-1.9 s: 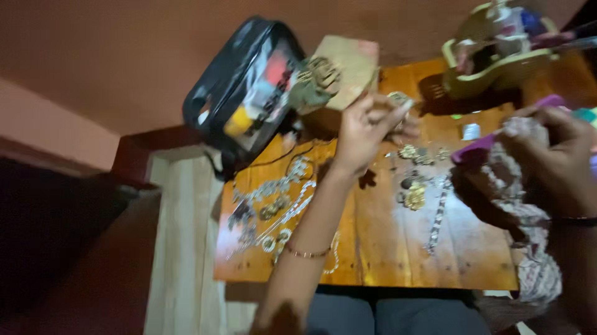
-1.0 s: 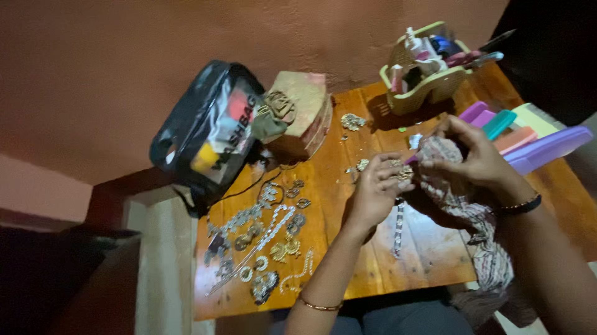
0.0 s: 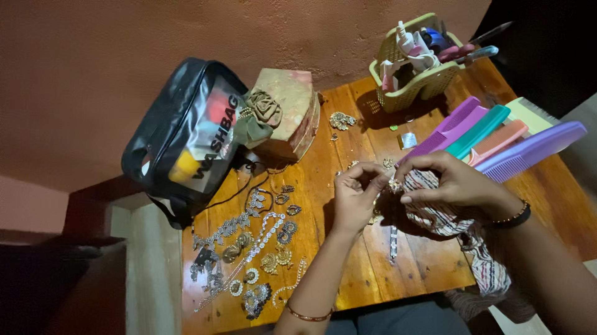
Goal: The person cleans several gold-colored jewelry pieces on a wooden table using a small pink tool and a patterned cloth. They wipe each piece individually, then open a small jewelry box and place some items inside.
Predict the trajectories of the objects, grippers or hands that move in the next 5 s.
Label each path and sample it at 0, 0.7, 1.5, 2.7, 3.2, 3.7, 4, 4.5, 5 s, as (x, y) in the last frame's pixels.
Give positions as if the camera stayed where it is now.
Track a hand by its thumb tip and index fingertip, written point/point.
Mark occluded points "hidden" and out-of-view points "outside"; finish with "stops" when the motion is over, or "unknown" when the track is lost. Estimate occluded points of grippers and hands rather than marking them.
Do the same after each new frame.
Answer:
striped patterned cloth: (455, 221) (455, 223) (449, 220) (437, 220) (438, 220) (434, 219) stops
gold dangling earring: (393, 183) (393, 185) (391, 189) (382, 188) (383, 185) (382, 185) (380, 184) (378, 184) (375, 184)
left hand: (389, 176)/(385, 174) (388, 178)/(386, 176) (387, 179)/(383, 178) (381, 175)/(380, 175) (380, 173)/(382, 173) (375, 169)/(380, 172) (372, 167)/(378, 172) (362, 165)/(372, 170) (357, 164)/(369, 172)
right hand: (404, 203)/(395, 185) (409, 201)/(409, 169) (411, 197)/(410, 177) (395, 191)/(394, 176) (396, 192)/(397, 176) (397, 193)/(397, 177) (396, 197)/(395, 183) (395, 194)/(394, 178) (401, 196)/(398, 181)

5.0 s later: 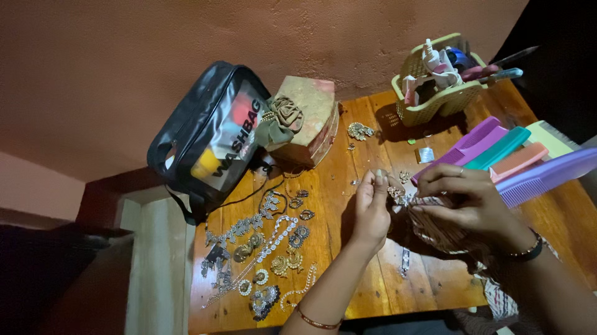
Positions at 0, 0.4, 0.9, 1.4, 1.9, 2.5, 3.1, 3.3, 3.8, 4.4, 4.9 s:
left hand: (380, 174)/(390, 183) (380, 175)/(389, 182) (381, 175)/(389, 184) (381, 175)/(391, 183) (384, 176)/(392, 181) (406, 186)/(406, 191) (401, 183)/(404, 188) (400, 183)/(402, 185) (403, 185)/(403, 180) (407, 189)/(405, 189) (405, 185)/(403, 186)
right hand: (422, 209)/(420, 195) (416, 215)/(416, 201) (419, 212)/(417, 196) (418, 211)/(417, 194) (423, 206)/(424, 189) (410, 211)/(412, 185) (416, 199)/(411, 183) (422, 192)/(416, 177) (418, 202)/(410, 183) (423, 204)/(406, 194) (421, 202)/(408, 196)

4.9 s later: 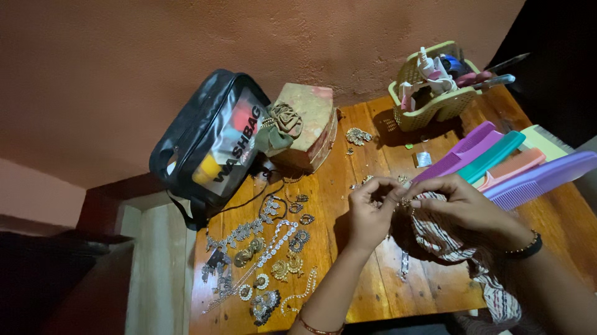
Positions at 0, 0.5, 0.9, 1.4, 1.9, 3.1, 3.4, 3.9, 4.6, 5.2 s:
gold dangling earring: (406, 202) (411, 197) (410, 198) (409, 192) (413, 191) (406, 189) stops
left hand: (404, 187)/(401, 188) (409, 191)/(406, 186) (407, 190)/(405, 183) (415, 199)/(404, 191) (414, 199)/(414, 191) (410, 199)/(405, 178) (411, 201)/(406, 183) (407, 195)/(404, 180) stops
right hand: (420, 204)/(407, 198) (420, 193)/(410, 194) (418, 202)/(409, 196) (419, 190)/(413, 184) (420, 187)/(417, 187) (414, 197)/(416, 176) (415, 190)/(416, 181) (423, 184)/(436, 173) (418, 195)/(418, 179) (421, 199)/(420, 185)

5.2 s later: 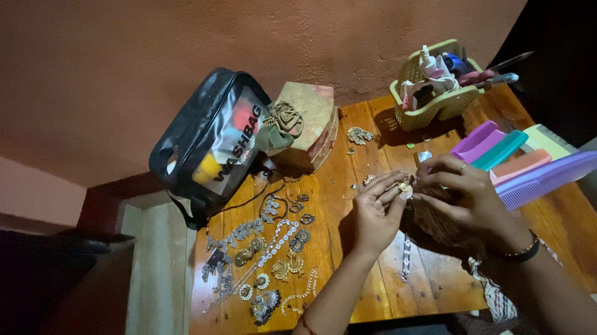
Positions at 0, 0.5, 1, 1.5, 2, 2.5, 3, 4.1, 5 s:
left hand: (404, 196)/(405, 176) (405, 195)/(407, 177) (408, 197)/(409, 179) (411, 199)/(409, 178) (415, 204)/(408, 179) (416, 200)/(406, 180) (413, 202)/(412, 184) (402, 206)/(408, 175) (394, 203)/(404, 177)
right hand: (421, 199)/(420, 185) (418, 204)/(415, 190) (430, 192)/(426, 175) (426, 190)/(429, 169) (418, 193)/(419, 174) (428, 179)/(431, 174) (428, 190)/(445, 172) (418, 204)/(415, 186) (423, 209)/(419, 194)

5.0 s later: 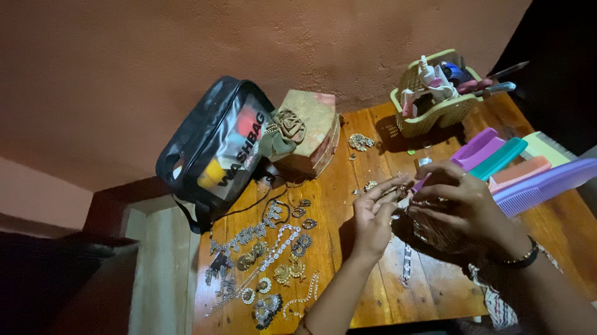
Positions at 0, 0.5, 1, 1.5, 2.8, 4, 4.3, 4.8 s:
striped patterned cloth: (452, 240) (454, 238) (455, 239) (455, 237) (501, 228) (515, 200) stops
ornate crescent earring: (361, 142) (361, 142) (361, 142) (361, 142) (361, 142) (361, 142) (363, 136) (366, 130)
round gold beaded earring: (370, 186) (370, 186) (370, 186) (370, 186) (370, 186) (398, 157) (399, 152) hidden
left hand: (394, 204)/(404, 179) (396, 199)/(403, 177) (404, 199)/(405, 186) (404, 204)/(398, 180) (368, 172)/(359, 171) (359, 241)/(356, 236) (358, 240)/(353, 235) (355, 238)/(351, 234)
right hand: (422, 210)/(418, 196) (419, 212)/(416, 197) (424, 195)/(421, 181) (419, 192)/(420, 179) (476, 151)/(474, 132) (366, 219)/(366, 164) (359, 204)/(362, 151) (356, 191)/(372, 138)

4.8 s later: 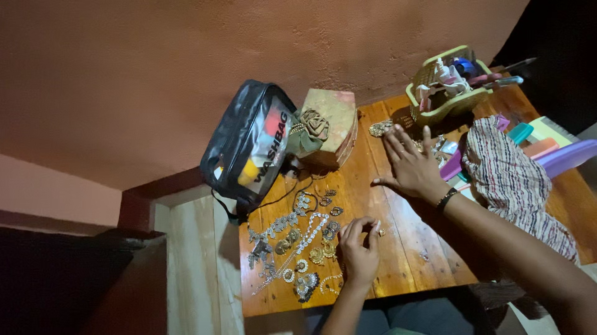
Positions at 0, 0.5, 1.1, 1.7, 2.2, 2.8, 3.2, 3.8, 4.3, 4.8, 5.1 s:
silver link bracelet: (439, 231) (439, 231) (439, 231) (439, 231) (439, 231) (431, 169) hidden hidden hidden hidden hidden
small gold stud: (381, 232) (381, 232) (380, 228) (379, 225) (431, 152) hidden hidden hidden hidden hidden hidden
left hand: (377, 226)/(373, 222) (375, 226)/(371, 223) (374, 226)/(368, 220) (375, 225)/(372, 223) (375, 225)/(373, 223) (377, 224)/(374, 223) (394, 225)/(388, 213) (410, 219)/(391, 188) stops
right hand: (373, 184)/(386, 135) (356, 164)/(377, 123) (366, 204)/(360, 187) (386, 232)/(386, 235) (431, 154)/(435, 151) (414, 183)/(410, 156) (416, 203)/(415, 169) (416, 205)/(411, 172) (417, 204)/(415, 173) (414, 209)/(408, 177) (420, 201)/(423, 174)

